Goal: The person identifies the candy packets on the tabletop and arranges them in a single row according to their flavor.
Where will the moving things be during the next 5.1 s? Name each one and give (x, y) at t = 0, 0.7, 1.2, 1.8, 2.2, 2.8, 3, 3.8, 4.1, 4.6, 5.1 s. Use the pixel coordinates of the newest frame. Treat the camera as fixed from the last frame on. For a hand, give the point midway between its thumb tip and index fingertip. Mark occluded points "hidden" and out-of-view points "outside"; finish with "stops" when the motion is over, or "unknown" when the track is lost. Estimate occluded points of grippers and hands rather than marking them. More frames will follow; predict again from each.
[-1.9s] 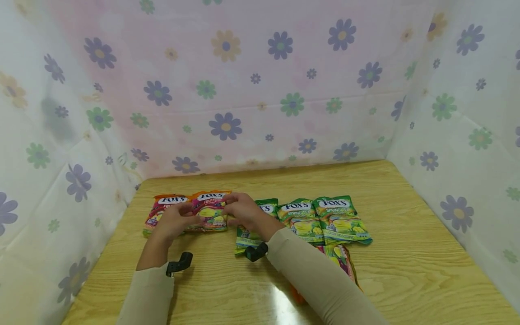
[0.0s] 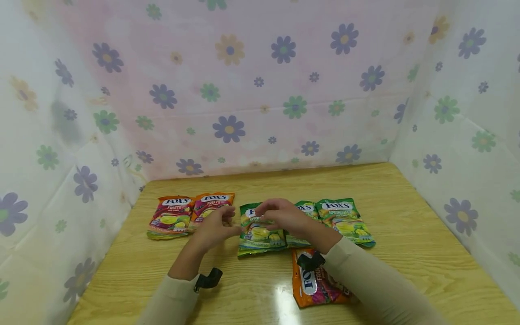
left hand: (234, 216) (251, 230) (271, 246) (286, 268) (287, 275) (285, 269) (285, 267) (266, 279) (272, 302) (285, 314) (290, 309)
right hand: (253, 214) (269, 219) (287, 224) (305, 226) (311, 234) (309, 250) (308, 252) (302, 257) (304, 254) stops

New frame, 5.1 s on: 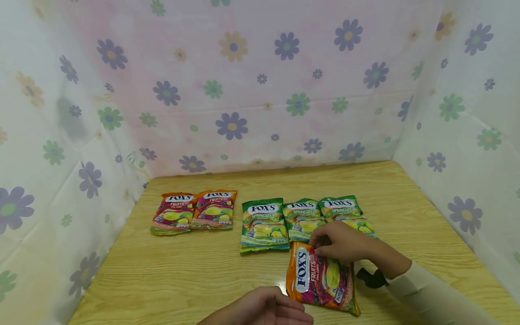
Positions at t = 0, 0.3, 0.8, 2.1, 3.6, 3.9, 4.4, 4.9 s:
orange Fox's Fruits candy packet: (322, 279) (320, 273) (313, 258) (306, 247) (282, 190) (269, 183) (253, 186) (242, 189)
left hand: (292, 305) (290, 301) (282, 280) (274, 257) (249, 191) (238, 183) (223, 182) (213, 184)
right hand: (307, 250) (306, 249) (304, 233) (304, 220) (295, 174) (285, 171) (270, 181) (256, 183)

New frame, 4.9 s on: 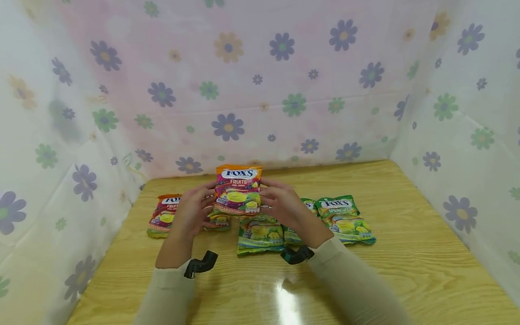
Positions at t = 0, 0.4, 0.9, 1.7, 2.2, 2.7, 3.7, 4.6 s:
orange Fox's Fruits candy packet: (238, 190) (227, 197) (226, 205) (238, 208) (248, 207) (254, 207) (249, 207) (250, 208)
green Fox's Spring Tea candy packet: (261, 230) (261, 230) (261, 230) (267, 235) (279, 236) (285, 232) (283, 232) (289, 227)
green Fox's Spring Tea candy packet: (302, 224) (302, 224) (302, 224) (309, 220) (320, 218) (327, 215) stops
green Fox's Spring Tea candy packet: (344, 219) (344, 219) (344, 219) (347, 221) (356, 220) (363, 217) stops
left hand: (209, 185) (201, 190) (203, 199) (217, 204) (225, 202) stops
right hand: (253, 184) (240, 191) (237, 198) (247, 200) (257, 199) (264, 197) (262, 192) (269, 196)

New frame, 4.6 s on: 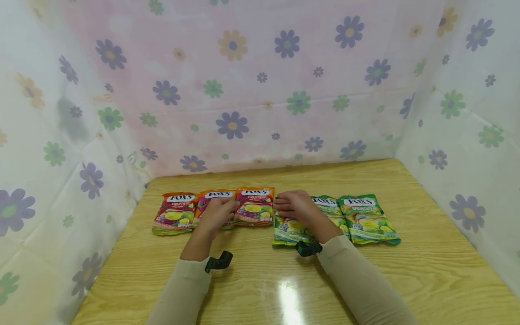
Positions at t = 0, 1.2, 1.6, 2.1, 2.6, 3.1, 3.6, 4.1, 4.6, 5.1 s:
green Fox's Spring Tea candy packet: (291, 228) (291, 228) (291, 228) (297, 223) (297, 224) (297, 226) (296, 229) (296, 228) (296, 224) (295, 210)
green Fox's Spring Tea candy packet: (331, 216) (341, 215) (345, 224) stops
green Fox's Spring Tea candy packet: (369, 219) (374, 219) (377, 218) (377, 218) (383, 219) stops
left hand: (233, 200) (261, 210) (263, 214) (270, 221) (271, 224) (271, 226) (272, 226) (273, 226) (273, 223) (271, 211)
right hand: (273, 195) (284, 195) (292, 202) (298, 209) (300, 215) (302, 217) (304, 218) (307, 215) (308, 212) (308, 200)

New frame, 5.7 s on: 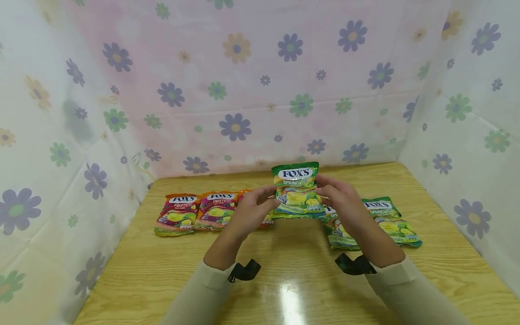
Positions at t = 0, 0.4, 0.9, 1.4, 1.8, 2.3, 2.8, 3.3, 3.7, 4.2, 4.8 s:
green Fox's Spring Tea candy packet: (297, 190) (296, 189) (296, 191) (295, 200) (295, 205) stops
green Fox's Spring Tea candy packet: (341, 230) (341, 230) (341, 230) (341, 230) (341, 230) (341, 230) (353, 220) stops
left hand: (273, 192) (272, 189) (272, 192) (274, 198) (275, 204) stops
right hand: (311, 182) (310, 180) (308, 183) (303, 189) (302, 192) (303, 194) stops

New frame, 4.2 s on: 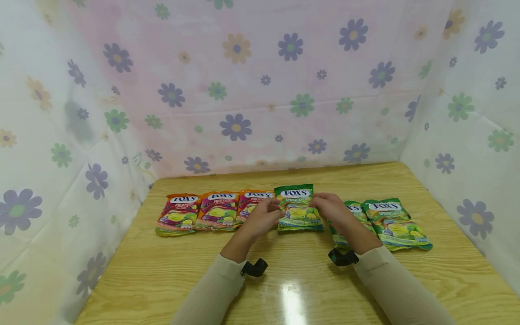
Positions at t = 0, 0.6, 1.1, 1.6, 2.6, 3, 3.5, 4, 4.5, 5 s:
green Fox's Spring Tea candy packet: (396, 225) (396, 225) (396, 225) (396, 225) (396, 225) (396, 225) (410, 224) stops
left hand: (278, 205) (276, 205) (277, 204) (282, 204) (325, 212) (332, 220) (334, 219) (336, 220) (334, 217) (330, 207)
right hand: (305, 197) (303, 198) (303, 199) (306, 196) (345, 204) (350, 207) (352, 208) (352, 208) (354, 206) (353, 198)

